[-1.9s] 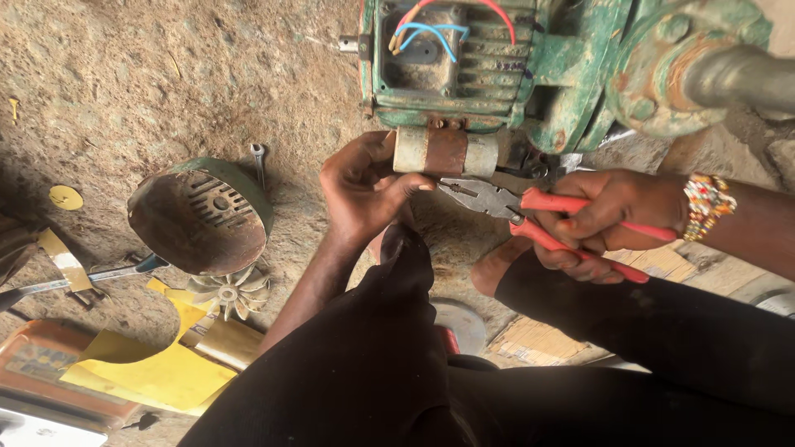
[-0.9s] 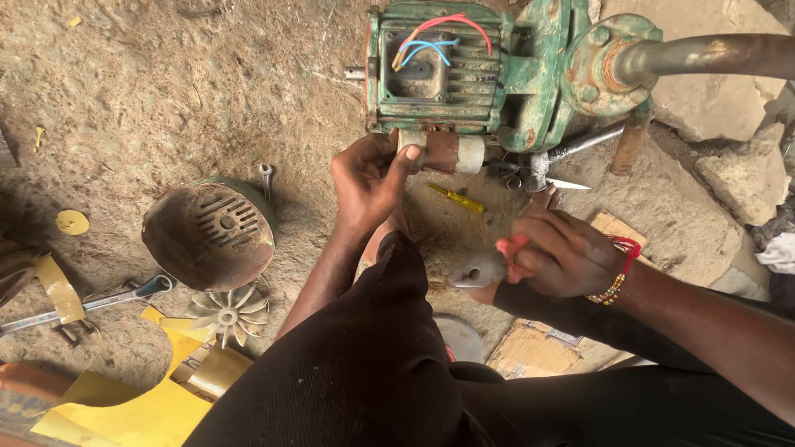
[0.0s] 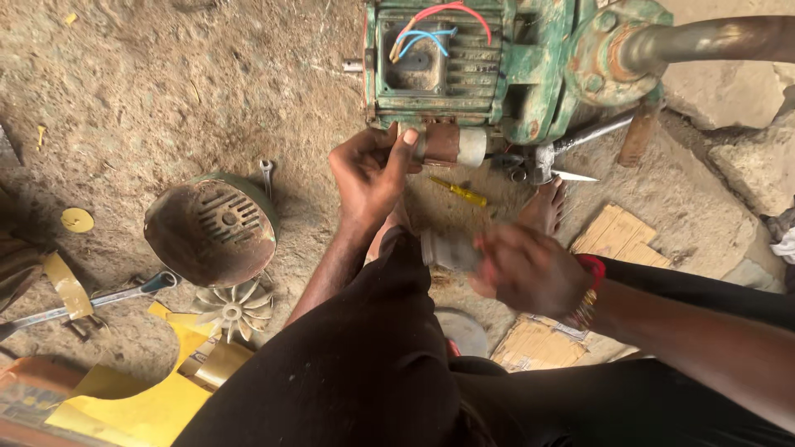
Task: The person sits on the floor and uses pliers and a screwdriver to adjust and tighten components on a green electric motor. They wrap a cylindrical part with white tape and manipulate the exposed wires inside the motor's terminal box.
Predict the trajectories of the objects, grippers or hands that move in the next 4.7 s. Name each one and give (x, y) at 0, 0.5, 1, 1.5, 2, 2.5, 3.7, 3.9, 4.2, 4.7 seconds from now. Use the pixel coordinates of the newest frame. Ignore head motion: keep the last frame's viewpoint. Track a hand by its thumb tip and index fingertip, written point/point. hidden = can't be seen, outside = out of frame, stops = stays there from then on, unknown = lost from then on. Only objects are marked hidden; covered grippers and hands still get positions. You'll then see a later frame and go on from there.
red-handled pliers: (478, 260) (494, 259) (456, 240) (464, 238) (453, 223) stops
small yellow screwdriver: (461, 191) (461, 191) (461, 191) (461, 191) (461, 187) (510, 141) (466, 131) (476, 127) (489, 122) (510, 115)
left hand: (407, 139)/(406, 148) (409, 136)/(407, 148) (408, 127)/(409, 141) (421, 129)/(410, 139) (428, 150)/(420, 139) (431, 157)/(418, 145) (346, 231)/(347, 213) (315, 261)/(316, 254) (362, 218)/(351, 203) (407, 178)/(395, 158)
right hand: (480, 250)/(490, 235) (472, 250)/(484, 233) (435, 231)/(448, 230) (460, 249)/(464, 228) (461, 204)/(476, 179) (531, 165)/(538, 136) (497, 144)/(522, 129) (505, 127)/(526, 130) (509, 147)/(514, 142) (510, 124)/(542, 99)

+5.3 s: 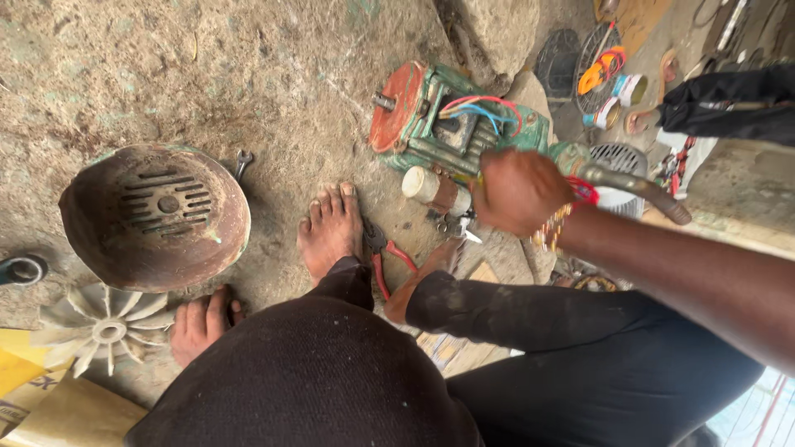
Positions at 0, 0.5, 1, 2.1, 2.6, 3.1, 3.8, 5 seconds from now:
small yellow screwdriver: (475, 181) (462, 182) (473, 174) (457, 169) (457, 166) (456, 178) (454, 193) (462, 149)
left hand: (350, 205)/(338, 187) (344, 208)/(337, 191) (346, 211)/(338, 184) (347, 210)/(336, 183) (347, 209)/(338, 185) (346, 207)/(338, 187) (340, 176)/(333, 151) (359, 173)/(364, 149)
right hand: (482, 191)/(501, 187) (474, 188)/(492, 194) (479, 185)/(485, 171) (466, 176)/(490, 181) (464, 169)/(481, 167) (481, 195)/(487, 191) (439, 197)/(436, 208) (453, 154)/(465, 134)

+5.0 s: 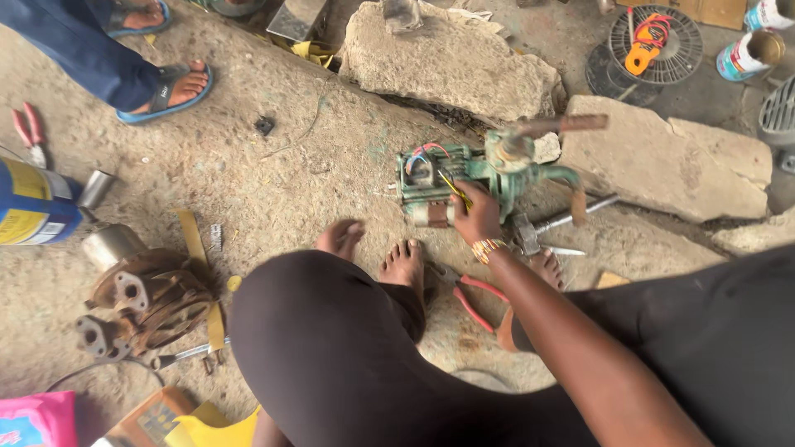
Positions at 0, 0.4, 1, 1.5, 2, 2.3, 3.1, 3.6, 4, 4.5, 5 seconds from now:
red-handled pliers: (467, 292) (467, 292) (467, 292) (467, 292) (456, 296) (445, 275) (410, 199) (421, 193) (417, 190) stops
small yellow screwdriver: (456, 190) (472, 211) (479, 288) stops
blue wire: (405, 163) (405, 163) (379, 166) (401, 174) (399, 167) (377, 162) (369, 175) (367, 179) (364, 182) (362, 185) (376, 184)
left hand: (389, 233)/(392, 220) (402, 178)/(397, 161) (383, 176)/(383, 178) (395, 189)/(395, 192) (399, 180)/(400, 178) (389, 175)/(392, 178) (395, 187)/(392, 188) (388, 185)/(385, 179) (385, 183)/(387, 183) (386, 189)/(378, 189) (388, 182)/(393, 181)
right hand: (456, 196)/(456, 181) (466, 226)/(466, 210) (524, 265)/(529, 263) (479, 314)/(489, 290) (464, 327)/(462, 314) (465, 304)/(464, 288) (422, 221)/(423, 213) (432, 215)/(435, 213) (423, 210)/(428, 205) stops

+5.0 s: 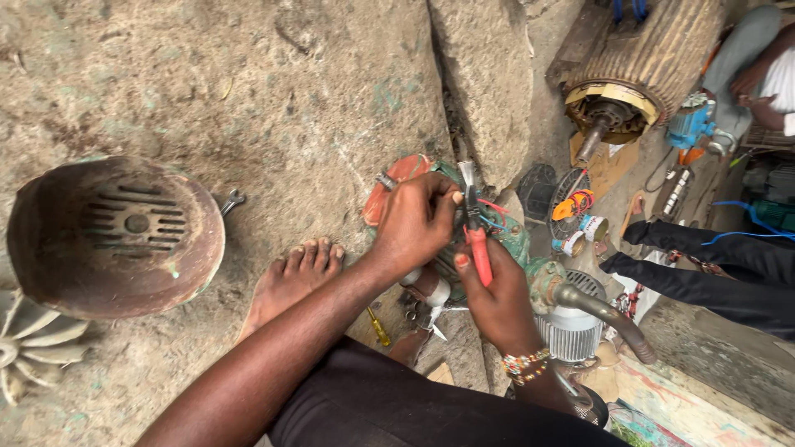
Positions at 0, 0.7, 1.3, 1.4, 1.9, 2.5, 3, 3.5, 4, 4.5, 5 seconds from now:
red-handled pliers: (476, 236) (483, 236) (514, 278) (514, 298) (501, 297) (499, 290) (500, 293) (511, 260) (495, 228) (483, 230) (483, 225)
blue wire: (463, 202) (458, 200) (447, 194) (460, 205) (418, 176) hidden hidden hidden hidden hidden hidden
red wire: (493, 206) (493, 206) (493, 206) (493, 206) (493, 206) (496, 193) (450, 133) (466, 160) (476, 179) (472, 186) (476, 179)
left hand: (454, 196)/(454, 197) (476, 247)/(442, 216) (458, 203)/(463, 192) (457, 209)/(466, 192) (413, 144)/(413, 162) (498, 187)/(505, 179) (454, 151)/(458, 148) (468, 165)/(469, 164) (479, 181)/(487, 175) (480, 182)/(480, 179) (486, 176)/(484, 175)
right hand: (461, 260)/(463, 252) (471, 261)/(472, 243) (507, 305)/(491, 286) (506, 323)/(491, 302) (491, 321)/(480, 301) (490, 312)/(483, 296) (492, 311)/(484, 294) (506, 287)/(487, 268) (486, 256)/(476, 247) (470, 251)/(475, 244) (470, 246)/(471, 236)

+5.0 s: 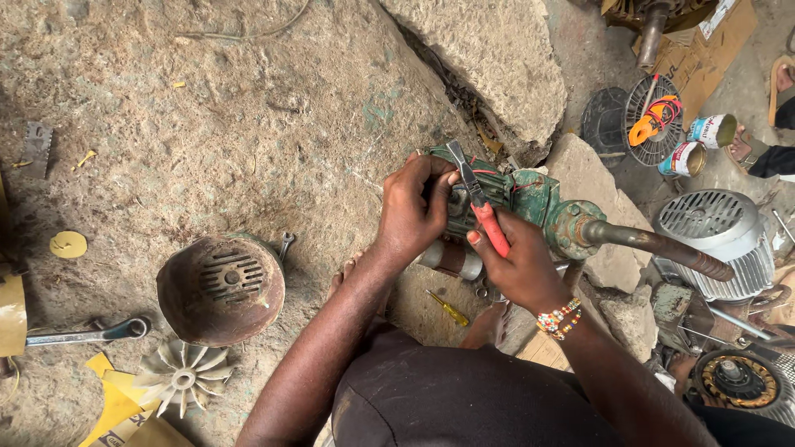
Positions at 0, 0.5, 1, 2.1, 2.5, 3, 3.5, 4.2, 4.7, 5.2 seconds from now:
red-handled pliers: (482, 210) (485, 217) (516, 205) (495, 221) (484, 211) (478, 209) (482, 210) (523, 228) (519, 262) (515, 253)
red wire: (455, 174) (448, 185) (431, 171) (457, 177) (457, 173) (451, 169) (448, 181) (417, 149) (406, 134) (406, 134)
left hand: (453, 173)/(450, 173) (483, 220)/(447, 205) (457, 179)/(430, 191) (460, 202)/(463, 185) (455, 173)/(457, 182) (450, 168)/(461, 188) (479, 209)/(435, 202) (421, 150)/(428, 164) (404, 145)/(415, 149) (470, 176)/(476, 163)
right hand: (470, 234)/(474, 223) (475, 244)/(478, 234) (497, 232)/(494, 210) (495, 248)/(486, 244) (477, 240)/(473, 229) (471, 234)/(466, 227) (475, 237)/(479, 230) (512, 259)/(499, 243) (510, 290)/(501, 274) (508, 282)/(500, 265)

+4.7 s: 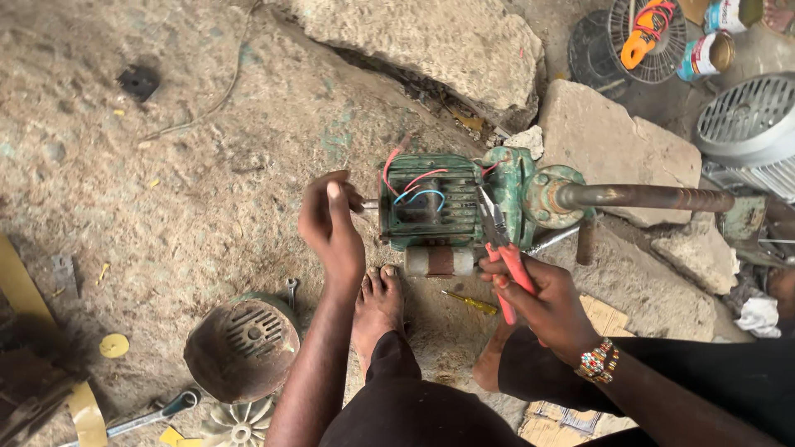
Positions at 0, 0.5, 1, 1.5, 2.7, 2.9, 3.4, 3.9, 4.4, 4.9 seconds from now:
red-handled pliers: (503, 251) (495, 243) (473, 221) (449, 206) (442, 197) (443, 197) (469, 157) (486, 200) (484, 214) (461, 209)
red wire: (426, 175) (433, 173) (425, 168) (410, 173) (402, 180) (401, 182) (408, 168) (393, 189) hidden hidden
left hand: (336, 185)/(353, 181) (423, 183)/(424, 168) (411, 178)/(407, 182) (408, 181)/(402, 188) (409, 189)/(401, 185) (438, 207)/(402, 193) (405, 174)/(390, 191) (390, 196)/(388, 174) (431, 192)/(430, 190) (422, 183)/(420, 177)
right hand: (501, 282)/(490, 267) (494, 276)/(485, 259) (470, 257)/(467, 239) (447, 232)/(443, 227) (440, 225)/(451, 214) (442, 227)/(445, 210) (446, 199)/(446, 191) (488, 220)/(470, 210) (485, 240)/(472, 230) (455, 238)/(454, 226)

